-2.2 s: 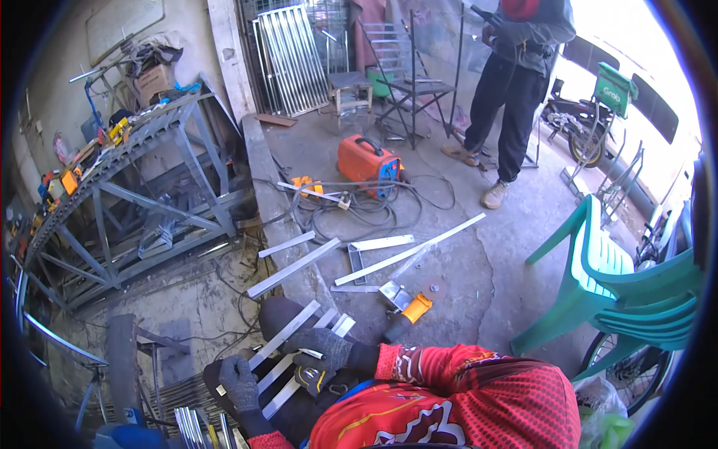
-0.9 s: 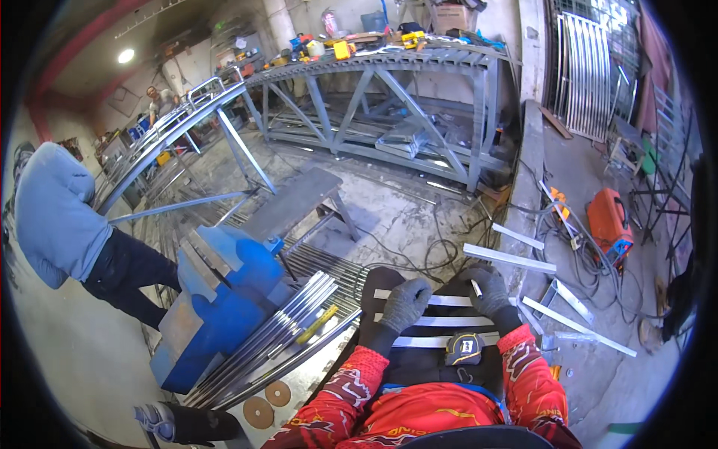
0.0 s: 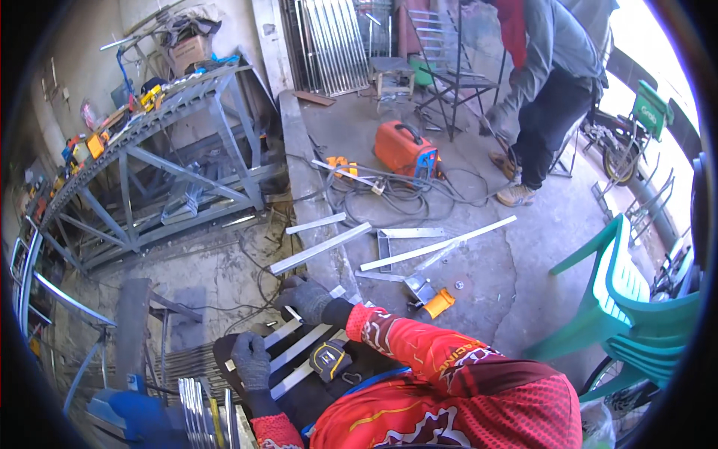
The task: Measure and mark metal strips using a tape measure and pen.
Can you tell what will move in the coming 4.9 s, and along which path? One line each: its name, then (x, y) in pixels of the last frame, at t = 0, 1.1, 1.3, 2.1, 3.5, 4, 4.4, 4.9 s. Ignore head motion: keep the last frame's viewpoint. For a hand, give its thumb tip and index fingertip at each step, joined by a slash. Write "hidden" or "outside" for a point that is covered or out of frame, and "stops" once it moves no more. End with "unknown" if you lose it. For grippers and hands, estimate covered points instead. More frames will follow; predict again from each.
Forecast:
white marker pen: (293, 313) (300, 308) (333, 266) (355, 279) (397, 295) (392, 312) (388, 313) (385, 316)
flat silver metal strip: (294, 378) (294, 378) (294, 378) (294, 378) (340, 334) (306, 363) stops
flat silver metal strip: (278, 335) (275, 334) (282, 331) (293, 321) (296, 340) stops
left hand: (257, 336)/(259, 339) (224, 338)/(228, 336) (202, 352)/(206, 349) (256, 366)/(240, 349) (255, 407)/(247, 402) (269, 413)/(256, 399) stops
right hand: (295, 312)/(283, 307) (292, 300)/(283, 298) (316, 270)/(312, 263) (344, 287)/(339, 276) (386, 299)/(377, 290) (385, 313)/(372, 299) (380, 312)/(371, 300) (378, 312)/(371, 301)

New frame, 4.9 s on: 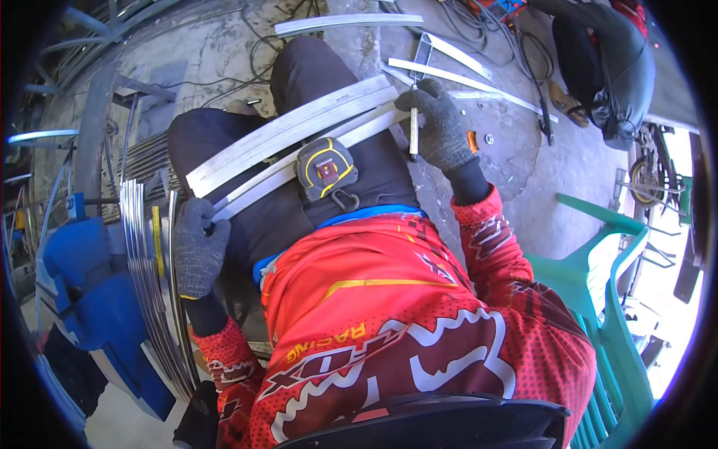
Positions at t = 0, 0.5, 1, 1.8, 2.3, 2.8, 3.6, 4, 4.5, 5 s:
black and yellow tape measure: (325, 168) (325, 168) (325, 168) (325, 168) (325, 168) (325, 168) (325, 168) (326, 166) (322, 176) (334, 183)
white marker pen: (414, 131) (419, 133) (418, 114) (395, 51) (403, 56) (392, 63) (404, 58) (374, 155) (345, 176) (369, 190)
flat silver metal strip: (292, 168) (304, 153) (294, 136) (271, 119) (275, 111) (271, 107) (270, 98) stops
left hand: (220, 223)/(210, 213) (223, 223)/(213, 215) (199, 192)/(193, 189) (187, 154)/(185, 148) (192, 159)/(187, 144) (187, 168)/(183, 149) (187, 162)/(180, 146) (308, 206)/(295, 169) (307, 201)/(301, 171) (316, 192)/(316, 159)
right hand: (405, 122)/(405, 104) (409, 127)/(408, 107) (406, 100)/(404, 83) (369, 57)/(366, 54) (376, 59)/(372, 50) (379, 64)/(369, 47) (380, 55)/(378, 40) (345, 173)/(326, 129) (334, 181)/(317, 140) (351, 201)/(335, 163)

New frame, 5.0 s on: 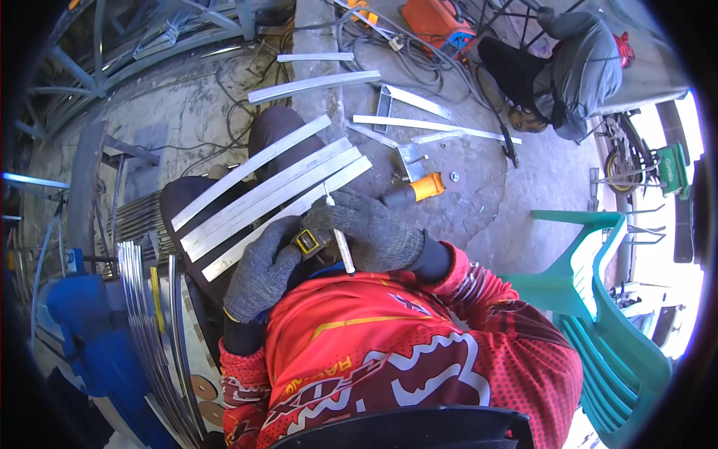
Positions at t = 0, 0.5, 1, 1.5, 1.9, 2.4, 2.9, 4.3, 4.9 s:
black and yellow tape measure: (311, 239) (310, 224) (275, 129) (300, 136) (295, 148) (285, 165) (301, 138) (258, 175) (257, 162)
white marker pen: (341, 241) (340, 226) (403, 100) (413, 89) (392, 117) (376, 136) (369, 137) (364, 111) (342, 111)
left hand: (296, 249)/(294, 220) (286, 234)/(285, 203) (112, 223)/(115, 215) (160, 240)/(161, 234) (163, 237)/(164, 234) (162, 246)/(162, 238) (188, 193)/(186, 186) (175, 235)/(172, 229) (172, 229)/(172, 225)
right hand: (327, 253)/(309, 222) (332, 238)/(313, 204) (398, 99)/(389, 81) (410, 87)/(398, 73) (387, 118)/(380, 104) (376, 135)/(371, 122) (364, 134)/(373, 131) (362, 115)/(361, 104) (332, 119)/(328, 115)

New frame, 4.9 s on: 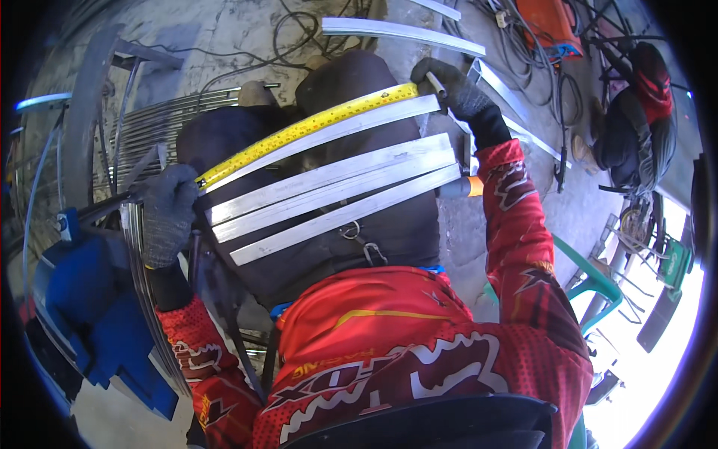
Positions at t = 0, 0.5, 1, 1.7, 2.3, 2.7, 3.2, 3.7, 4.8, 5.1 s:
black and yellow tape measure: (320, 120) (322, 130) (313, 132) (319, 138) (336, 125) (336, 122) (328, 125) (317, 130) (328, 122) (327, 123)
white marker pen: (435, 83) (470, 90) (476, 92) (467, 101) (457, 94) (452, 94) (454, 99) (455, 104) (447, 101) (440, 106)
flat silver metal strip: (320, 137) (316, 145) (298, 152) (309, 130) (328, 138) (328, 137) (323, 139) (316, 142) (324, 137) (325, 135)
right hand: (421, 88)/(417, 80) (450, 91)/(453, 84) (458, 82)/(458, 78) (458, 93)/(446, 89) (439, 93)/(439, 80) (435, 92)/(437, 76) (441, 88)/(448, 77) (448, 105)/(454, 87) (437, 104)/(450, 89) (424, 108)/(440, 93)

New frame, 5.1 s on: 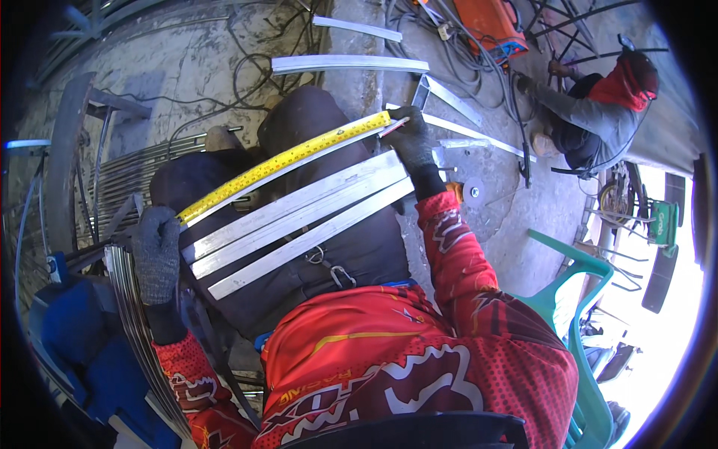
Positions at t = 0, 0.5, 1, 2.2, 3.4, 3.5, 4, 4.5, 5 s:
white marker pen: (393, 127) (391, 113) (389, 116) (387, 116) (385, 124) (385, 125) (387, 125) (387, 125) (373, 125)
right hand: (378, 132)/(391, 115) (374, 119)/(384, 104) (375, 123)/(381, 104) (370, 124)/(382, 103) (376, 124)/(381, 112) (376, 124)/(382, 112) (377, 125)/(383, 112) (377, 126)/(383, 114) (373, 122)/(378, 112)

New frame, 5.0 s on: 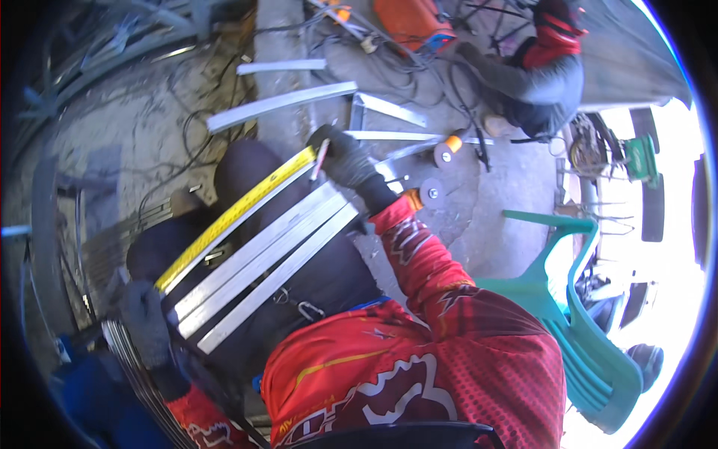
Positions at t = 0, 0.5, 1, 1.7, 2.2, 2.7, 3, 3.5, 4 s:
black and yellow tape measure: (238, 210) (241, 207) (243, 206) (240, 210) (212, 235) (238, 212) (228, 218) (232, 216) (234, 214)
white marker pen: (320, 158) (323, 160) (330, 160) (371, 137) (293, 162) (202, 263) (201, 266) (197, 262) (200, 258)
flat silver metal strip: (241, 219) (243, 218) (243, 217) (243, 219) (217, 243) (247, 217) (238, 224) (240, 221) (242, 219)
left hand: (152, 288)/(149, 288) (153, 286)/(150, 287) (155, 286)/(151, 287) (158, 276)/(156, 275) (163, 279)/(156, 279) (162, 278)/(155, 274) (160, 278)/(153, 273) (156, 274)/(153, 269) (153, 273)/(150, 265)
right hand: (319, 155)/(321, 144) (318, 157)/(318, 147) (321, 154)/(323, 143) (354, 121)/(346, 123) (263, 173)/(252, 167) (187, 282)/(181, 269) (182, 285)/(179, 273) (180, 280)/(180, 268) (184, 278)/(182, 266)

